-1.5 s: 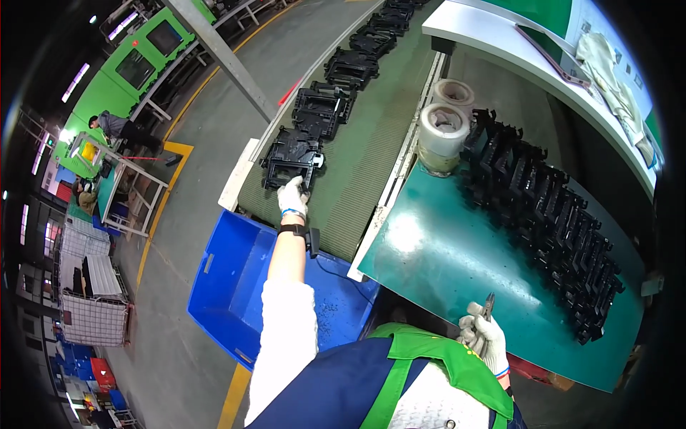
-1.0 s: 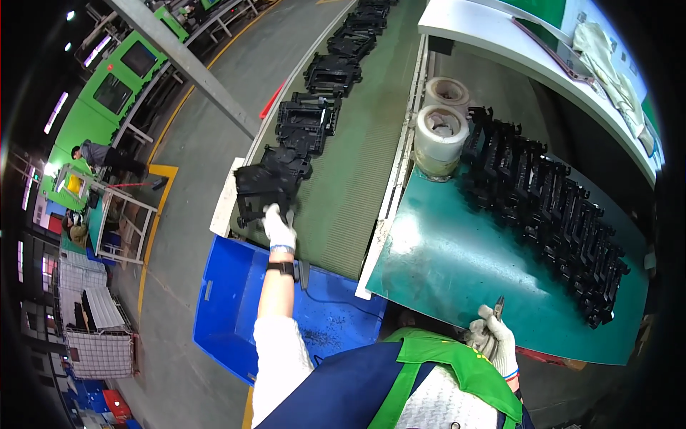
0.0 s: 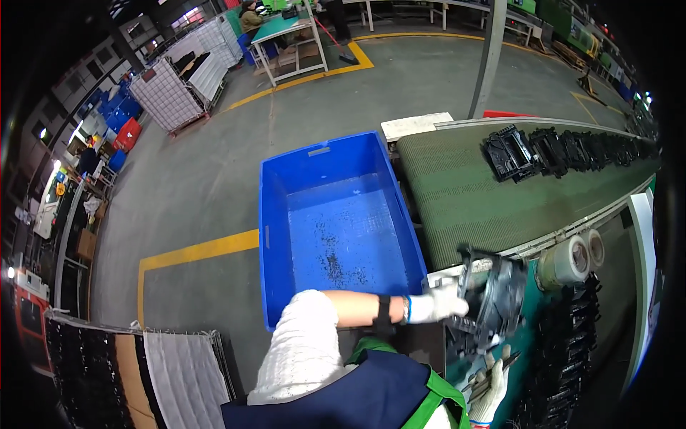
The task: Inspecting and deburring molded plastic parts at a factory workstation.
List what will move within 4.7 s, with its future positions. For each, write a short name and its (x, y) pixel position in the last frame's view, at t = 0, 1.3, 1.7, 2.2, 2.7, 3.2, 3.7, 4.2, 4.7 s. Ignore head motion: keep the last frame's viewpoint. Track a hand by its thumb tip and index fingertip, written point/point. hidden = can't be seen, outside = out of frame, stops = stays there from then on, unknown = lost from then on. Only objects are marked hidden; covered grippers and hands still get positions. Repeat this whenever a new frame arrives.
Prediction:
metal cutting pliers: (508, 361) outside outside (477, 409) (486, 354) (513, 352) (532, 340) (558, 343) (489, 362)
black molded plastic frame: (493, 292) (490, 339) (486, 325) (482, 329) (482, 327) (487, 321) (508, 320) (517, 315) (474, 320)
black molded plastic frame: (477, 330) (494, 419) (497, 410) stops
left hand: (463, 308)/(472, 285) (486, 318)/(490, 301) (486, 303)/(500, 287) (483, 300)/(498, 289) (482, 299)/(499, 289) (489, 301)/(498, 289) (505, 301)/(522, 302) (502, 304)/(524, 299) (466, 351)/(492, 335)
right hand: (502, 363)/(508, 349) outside/(489, 425) outside (465, 421)/(480, 417) (481, 368)/(497, 363) (500, 365)/(513, 361) (523, 359)/(541, 347) (537, 351)/(546, 348) (485, 359)/(473, 361)

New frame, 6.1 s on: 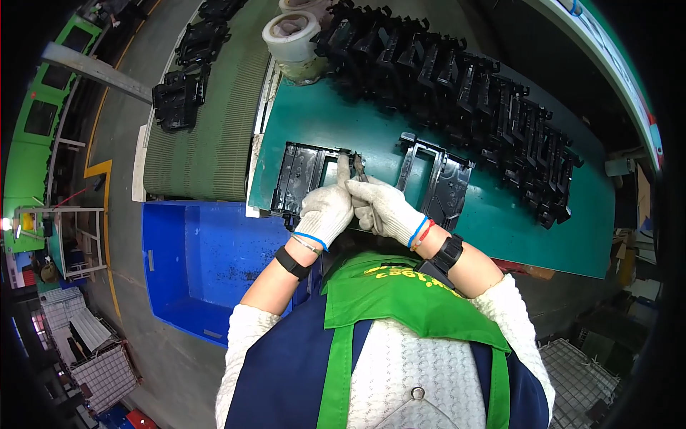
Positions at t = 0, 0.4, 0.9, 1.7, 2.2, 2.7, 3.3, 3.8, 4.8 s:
metal cutting pliers: (360, 174) (359, 172) (363, 204) (540, 263) (584, 302) (569, 241) (570, 246) (476, 220) (378, 197)
black molded plastic frame: (313, 182) (313, 182) (314, 183) (401, 210) (579, 239) (553, 191) stops
black molded plastic frame: (433, 184) (433, 184) (433, 184) (532, 226) (593, 271) (572, 211) (571, 201) stops
black molded plastic frame: (178, 99) (178, 99) (178, 99) (178, 99) (178, 99) (178, 99) (178, 99) (178, 99) (154, 111)
left hand: (344, 199)/(337, 200) (348, 196)/(340, 199) (352, 194)/(337, 157) (420, 227)/(444, 166) (591, 238)/(597, 206) (576, 190)/(571, 183) (530, 214)/(535, 194) (268, 175)/(252, 167) (192, 113)/(183, 113)
right hand: (350, 177)/(351, 188) (352, 179)/(353, 189) (365, 235)/(366, 214) (512, 281)/(518, 264) (569, 287)/(579, 284) (554, 235)/(564, 226) (562, 246)/(574, 230) (470, 236)/(458, 216) (373, 203)/(363, 204)

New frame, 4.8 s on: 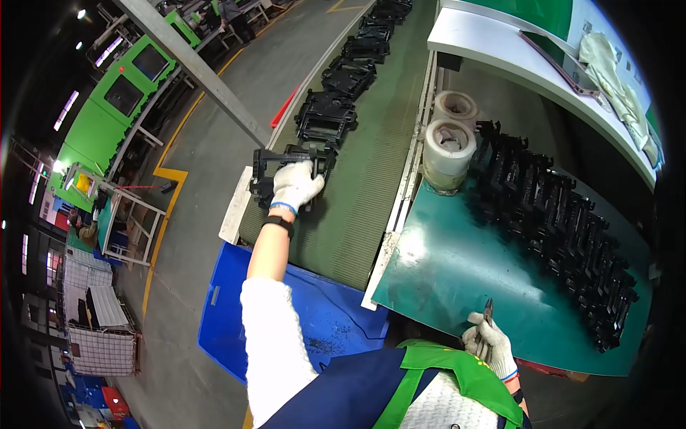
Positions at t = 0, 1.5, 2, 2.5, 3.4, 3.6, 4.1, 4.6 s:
metal cutting pliers: (488, 315) (554, 304) (557, 305) (559, 305) (550, 312) (554, 326) (532, 335) (518, 362)
black molded plastic frame: (289, 169) (506, 314) (513, 320) (522, 326) (459, 260) stops
black molded plastic frame: (273, 193) (518, 323) (524, 327) (529, 332) (518, 317) (516, 314) stops
left hand: (321, 183)/(309, 177) (535, 287)/(511, 289) (534, 295)/(514, 293) (546, 308)/(532, 299) (506, 306)/(495, 291) (499, 312)/(499, 296) (495, 299)/(497, 289) (497, 296)/(502, 283)
right hand: (485, 321)/(472, 317) (545, 309)/(545, 289) (545, 314)/(547, 293) (547, 316)/(553, 293) (546, 318)/(549, 298) (549, 333)/(559, 314) (533, 347)/(541, 334) (527, 370)/(526, 359)

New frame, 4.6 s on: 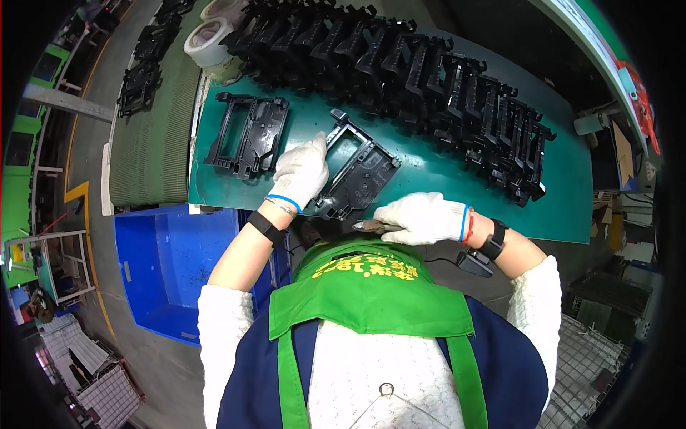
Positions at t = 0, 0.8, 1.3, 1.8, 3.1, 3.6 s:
metal cutting pliers: (371, 226) (395, 157) (417, 141) (394, 155) (375, 216) (478, 249)
black molded plastic frame: (249, 134) (249, 134) (249, 134) (249, 134) (251, 134) (309, 168)
black molded plastic frame: (352, 169) (340, 186) (318, 147) (318, 138) (380, 175) (429, 208)
left hand: (315, 157)/(318, 142) (315, 166)/(348, 142) (295, 148)/(301, 127) (286, 148)/(295, 141) (232, 129)/(223, 115) (296, 155)/(305, 117)
right hand: (389, 235)/(384, 221) (411, 171)/(399, 152) (416, 158)/(412, 132) (387, 166)/(393, 139) (388, 222)/(373, 206) (451, 272)/(453, 240)

